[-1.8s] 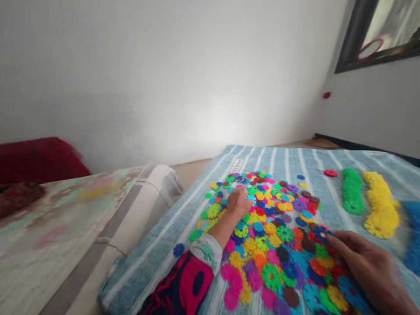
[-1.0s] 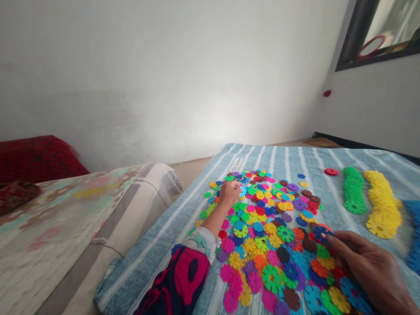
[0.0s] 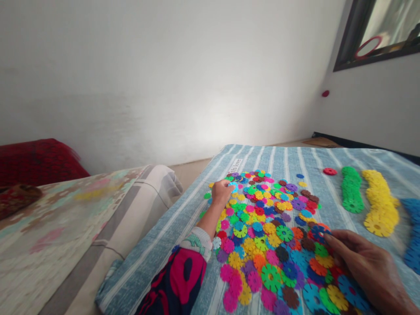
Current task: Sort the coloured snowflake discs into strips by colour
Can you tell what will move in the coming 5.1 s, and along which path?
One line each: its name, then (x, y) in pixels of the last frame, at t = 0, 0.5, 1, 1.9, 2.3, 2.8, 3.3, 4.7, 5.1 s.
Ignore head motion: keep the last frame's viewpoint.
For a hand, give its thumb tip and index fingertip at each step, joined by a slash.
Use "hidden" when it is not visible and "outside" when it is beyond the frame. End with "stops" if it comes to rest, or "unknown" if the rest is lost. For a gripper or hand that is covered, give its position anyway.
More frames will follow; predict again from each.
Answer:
blue snowflake disc: (320, 231) (319, 231) (319, 230) (319, 227) (312, 233) (309, 235) (310, 234) (345, 223) (355, 224)
turquoise snowflake disc: (234, 186) (232, 187) (231, 186) (238, 179) (293, 219) (305, 230) (309, 230) (344, 225) (354, 226)
left hand: (233, 187)/(232, 185) (232, 189)/(229, 190) (233, 189)/(230, 188) (241, 184)/(240, 182) (300, 225)/(295, 215) (312, 236)/(314, 230) (310, 229)/(317, 226) (289, 207)/(290, 205) (276, 209)/(282, 206)
right hand: (325, 236)/(325, 239) (324, 235)/(324, 239) (323, 235)/(323, 237) (323, 231)/(323, 235) (318, 236)/(317, 238) (313, 236)/(312, 236) (310, 238)/(306, 229) (344, 226)/(352, 225) (353, 225)/(361, 225)

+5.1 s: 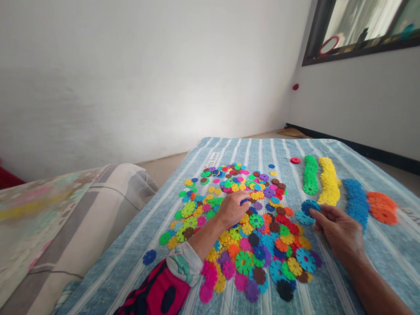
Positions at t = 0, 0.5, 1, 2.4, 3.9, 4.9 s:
blue snowflake disc: (310, 207) (307, 207) (305, 208) (284, 165) (286, 165) (347, 213)
turquoise snowflake disc: (310, 209) (307, 209) (304, 210) (283, 167) stops
left hand: (250, 203)/(255, 199) (256, 216)/(258, 208) (249, 210)/(256, 202) (250, 211)/(254, 202) (250, 211)/(254, 203) (247, 208)/(253, 200)
right hand: (309, 209)/(315, 208) (305, 209)/(310, 208) (303, 209)/(307, 208) (282, 162)/(284, 165) (284, 163)/(287, 163) (350, 214)/(345, 213)

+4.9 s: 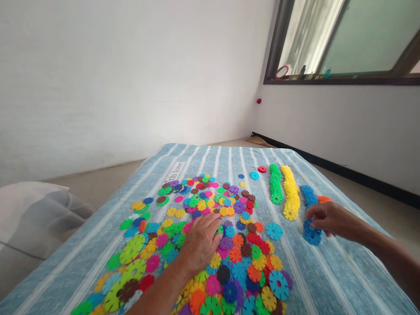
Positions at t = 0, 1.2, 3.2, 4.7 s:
left hand: (217, 234)/(225, 223) (223, 245)/(224, 235) (179, 204)/(186, 197) (252, 190)/(257, 179)
right hand: (314, 225)/(309, 225) (262, 229)/(261, 232) (256, 230)/(254, 235) (255, 223)/(252, 231)

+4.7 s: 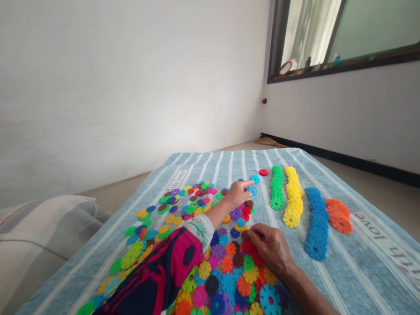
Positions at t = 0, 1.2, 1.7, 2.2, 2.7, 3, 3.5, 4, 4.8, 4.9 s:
blue snowflake disc: (252, 190) (318, 248) (319, 256) stops
lime green snowflake disc: hidden hidden hidden hidden hidden hidden (136, 265) (138, 262) (174, 244) (184, 244)
left hand: (250, 195)/(256, 184) (311, 246)/(312, 246) (273, 218)/(275, 220) (158, 267)/(168, 259) (151, 308)/(156, 286) outside/(170, 294) (133, 281)/(140, 260) (135, 274)/(142, 253) (181, 249)/(184, 242) (191, 251)/(194, 245)

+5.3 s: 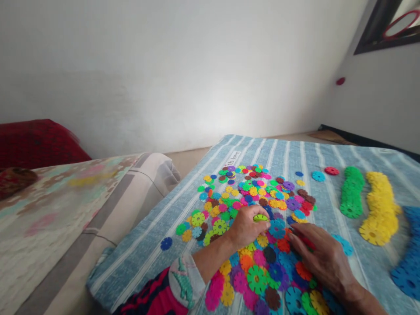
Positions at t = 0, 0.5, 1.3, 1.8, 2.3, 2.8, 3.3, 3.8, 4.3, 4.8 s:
turquoise snowflake disc: (278, 228) (296, 218) (310, 186) (316, 172) (316, 172) (316, 172) hidden hidden hidden hidden
turquoise snowflake disc: (342, 244) (342, 244) (342, 244) (342, 244) (328, 236) (329, 189) (317, 174) stops
left hand: (270, 226)/(270, 222) (263, 218)/(267, 220) (258, 215)/(263, 218) (258, 216)/(263, 220) (255, 220)/(262, 221) (256, 220)/(263, 221) (255, 220)/(264, 221) (257, 221)/(265, 221) stops
right hand: (292, 237)/(289, 230) (303, 219)/(299, 220) unknown

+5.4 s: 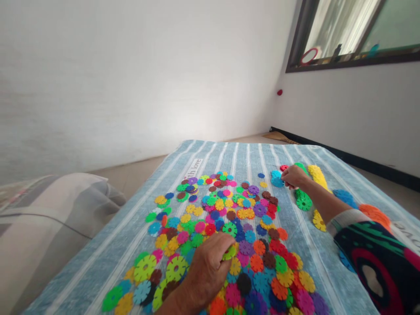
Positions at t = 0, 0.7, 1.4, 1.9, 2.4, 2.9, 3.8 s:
lime green snowflake disc: (230, 251) (234, 251) (235, 264) (235, 276) hidden hidden hidden
turquoise snowflake disc: (278, 179) (282, 188) stops
turquoise snowflake disc: outside outside outside (250, 268) (269, 274) (282, 232) (281, 233)
left hand: (226, 254)/(238, 249) (234, 255)/(240, 248) outside (250, 271)/(251, 280) (254, 273)/(256, 275) (240, 251)/(240, 251) (218, 230)/(223, 227)
right hand: (277, 177)/(279, 177) (291, 226)/(287, 227) (291, 228)/(288, 228) (293, 232)/(290, 230) (269, 275)/(269, 273) (282, 233)/(282, 236) (282, 234)/(281, 236)

